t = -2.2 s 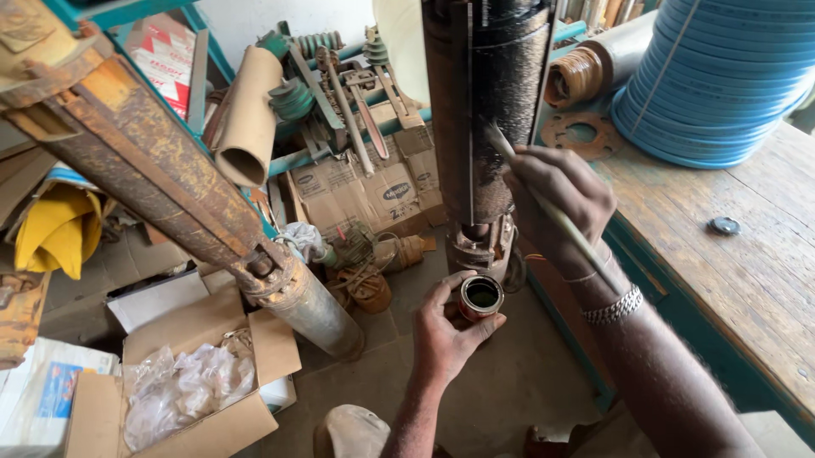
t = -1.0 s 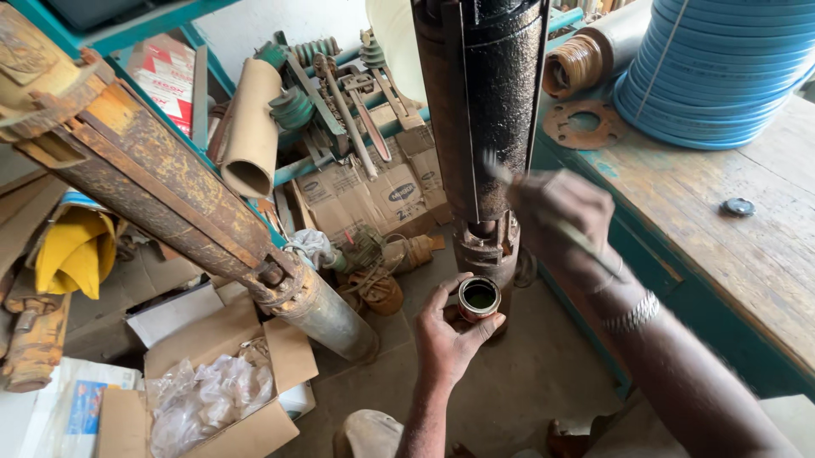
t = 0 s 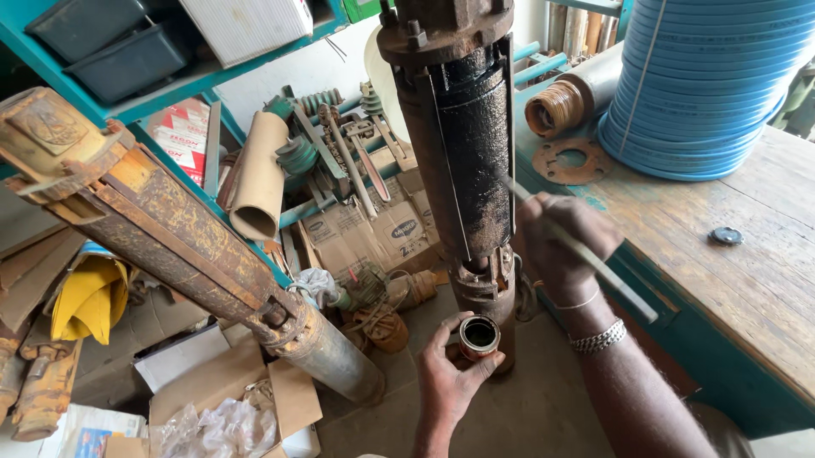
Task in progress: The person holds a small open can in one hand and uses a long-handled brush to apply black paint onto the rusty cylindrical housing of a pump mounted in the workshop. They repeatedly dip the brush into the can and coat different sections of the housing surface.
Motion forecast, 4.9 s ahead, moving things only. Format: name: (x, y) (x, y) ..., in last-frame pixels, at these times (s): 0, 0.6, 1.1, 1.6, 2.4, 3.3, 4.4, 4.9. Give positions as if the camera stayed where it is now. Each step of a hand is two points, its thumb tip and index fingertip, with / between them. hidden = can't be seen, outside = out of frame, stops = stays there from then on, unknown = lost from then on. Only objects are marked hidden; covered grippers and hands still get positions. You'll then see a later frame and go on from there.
small open can of black paint: (478, 338) (473, 335) (471, 335) (477, 336) (477, 333) (477, 337) (504, 333) (503, 334)
long-handled paintbrush: (579, 248) (535, 249) (538, 240) (532, 243) (503, 255) (607, 153) (588, 179) (596, 179)
left hand: (501, 355)/(472, 316) (497, 352)/(466, 313) (495, 352)/(465, 313) (500, 352)/(471, 313) (502, 346)/(468, 310) (503, 354)/(475, 315) (527, 353)/(500, 313) (529, 352)/(500, 313)
right hand: (519, 200)/(531, 211) (506, 206)/(514, 221) (495, 197)/(505, 208) (486, 198)/(496, 207) (476, 238)/(486, 246) (551, 114)/(563, 130) (543, 143)/(555, 159) (545, 143)/(556, 155)

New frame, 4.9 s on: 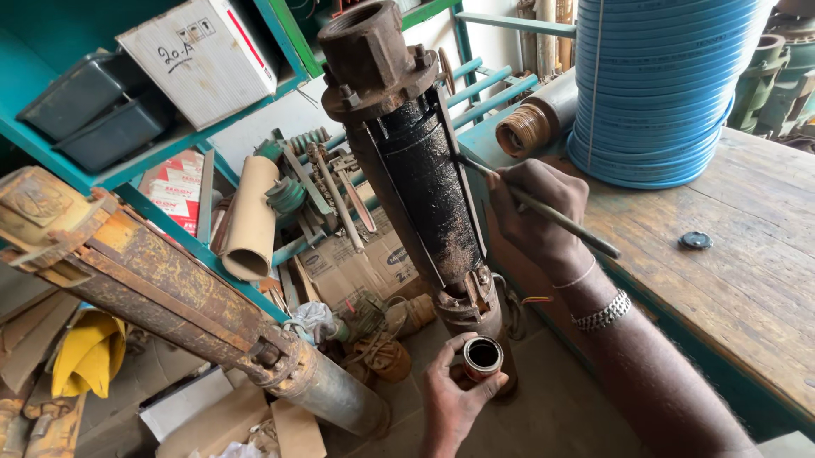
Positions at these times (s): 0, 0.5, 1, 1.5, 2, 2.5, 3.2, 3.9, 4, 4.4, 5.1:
small open can of black paint: (481, 359) (476, 359) (482, 362) (476, 357) (486, 362) (483, 363) (480, 362) (465, 363) (468, 364) (472, 360) (478, 370)
long-handled paintbrush: (537, 206) (526, 247) (537, 225) (584, 274) (507, 312) (537, 284) (556, 284) (522, 304) (531, 294) (519, 295) (533, 275)
left hand: (507, 375)/(478, 337) (501, 378)/(473, 339) (506, 380)/(477, 341) (500, 370)/(473, 334) (507, 379)/(476, 338) (504, 378)/(474, 338) (501, 376)/(472, 337) (488, 376)/(460, 340) (491, 379)/(461, 341) (495, 376)/(468, 339) (501, 386)/(471, 347)
right hand: (487, 177)/(498, 187) (482, 218)/(497, 223) (495, 204)/(504, 210) (532, 278)/(532, 269) (483, 349)/(484, 341) (497, 322)/(503, 321) (517, 310)/(522, 313) (481, 283)/(481, 279) (485, 273)/(486, 268) (478, 278)/(478, 271) (481, 247)/(481, 243)

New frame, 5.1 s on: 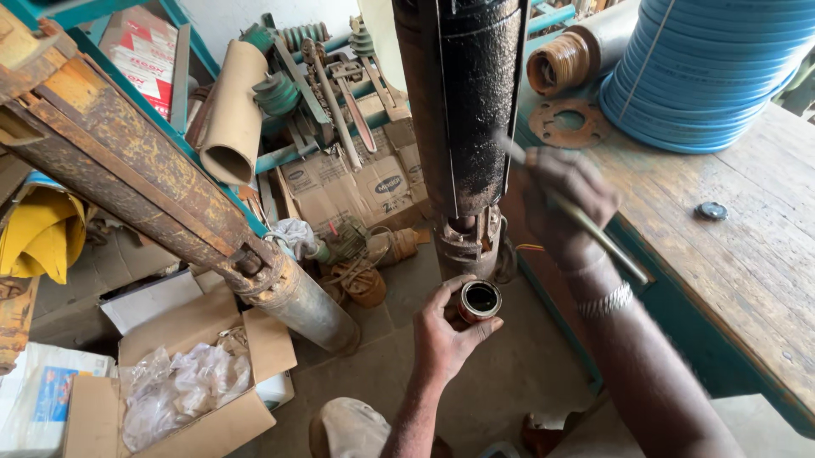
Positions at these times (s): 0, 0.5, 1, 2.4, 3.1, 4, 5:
long-handled paintbrush: (573, 211) (567, 221) (571, 213) (530, 228) (523, 225) (545, 226) (536, 235)
right hand: (519, 174)/(523, 168) (521, 171)/(530, 170) (525, 174)/(534, 170) (479, 192)/(484, 189) (484, 186)/(495, 189) (502, 197)/(511, 199) (495, 199)/(504, 205)

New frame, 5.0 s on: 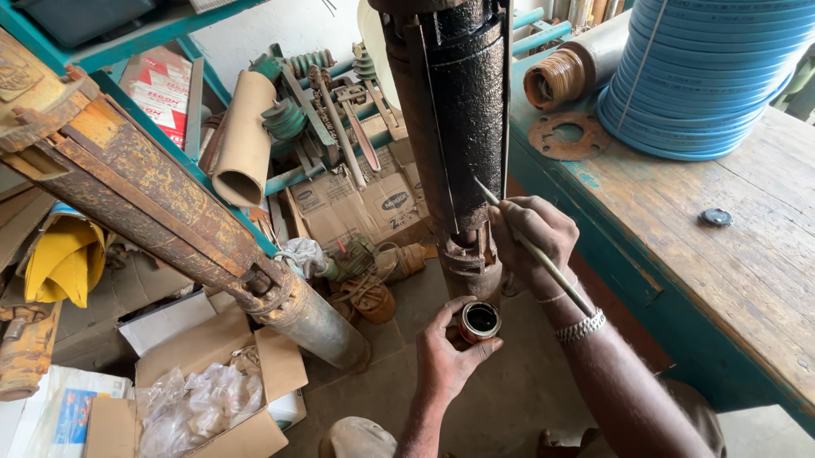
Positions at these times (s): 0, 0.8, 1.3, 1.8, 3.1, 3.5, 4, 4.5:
small open can of black paint: (479, 323) (481, 322) (490, 311) (499, 317) (490, 312) (494, 299) (480, 309) (484, 315)
long-handled paintbrush: (534, 248) (555, 242) (600, 245) (549, 264) (597, 263) (577, 272) (545, 269) (570, 233)
left hand: (499, 341)/(474, 301) (502, 341)/(479, 301) (511, 328)/(486, 289) (521, 336)/(493, 295) (512, 329)/(485, 288) (515, 317)/(488, 278) (503, 326)/(479, 288) (505, 332)/(484, 297)
right hand: (493, 214)/(501, 219) (517, 215)/(527, 223) (543, 272)/(546, 266) (508, 295)/(504, 288) (558, 270)/(556, 275) (568, 263)/(559, 269) (517, 243)/(523, 239) (529, 214)/(536, 209)

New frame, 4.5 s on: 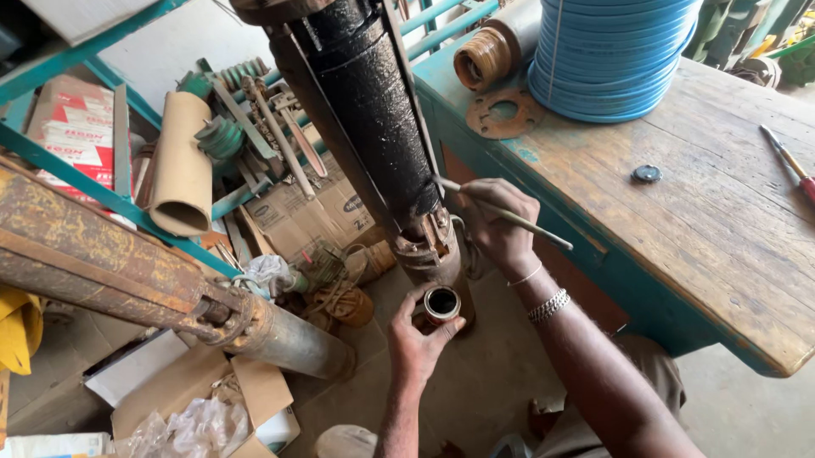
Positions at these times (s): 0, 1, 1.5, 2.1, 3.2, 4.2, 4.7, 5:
small open can of black paint: (439, 307) (442, 308) (425, 314) (419, 330) (442, 304) (428, 318) (430, 320) (439, 322)
long-handled paintbrush: (503, 214) (501, 234) (494, 255) (463, 267) (485, 262) (453, 286) (437, 289) (458, 237)
left hand: (462, 320)/(437, 288) (465, 321)/(441, 290) (448, 325)/(421, 295) (439, 339)/(413, 310) (459, 313)/(433, 284) (444, 328)/(419, 300) (446, 331)/(423, 302) (454, 333)/(431, 302)
right hand: (462, 202)/(467, 196) (463, 212)/(466, 208) (446, 232)/(452, 228) (433, 242)/(435, 238) (446, 233)/(449, 229) (418, 243)/(429, 253) (414, 248)/(418, 254) (427, 203)/(432, 203)

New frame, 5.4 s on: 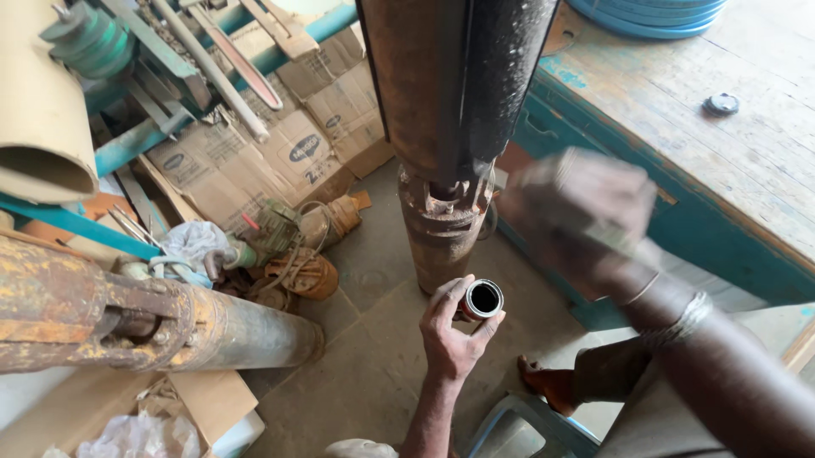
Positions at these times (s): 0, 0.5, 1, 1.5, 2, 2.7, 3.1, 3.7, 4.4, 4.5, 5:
small open can of black paint: (480, 300) (480, 301) (483, 300) (482, 303) (474, 360) (488, 366) (487, 377) (486, 382) stops
long-handled paintbrush: (605, 235) (556, 263) (711, 58) (686, 130) (556, 255) (623, 205) (583, 212) (582, 218) (563, 216) (596, 193) (584, 207)
left hand: (501, 313)/(470, 277) (499, 313)/(469, 276) (501, 311)/(474, 274) (503, 316)/(474, 276) (502, 370)/(460, 332) (518, 378)/(472, 338) (517, 388)/(470, 346) (516, 394)/(471, 351) (508, 395)/(462, 352) stops
right hand: (527, 176)/(528, 173) (495, 209)/(504, 203) (610, 37)/(633, 33) (582, 73)/(587, 76) (495, 217)/(507, 210) (547, 167)/(559, 161) (527, 189)/(529, 187) (523, 189)/(521, 189) (542, 170)/(536, 169) (542, 170)/(536, 169) (523, 179)/(522, 176)

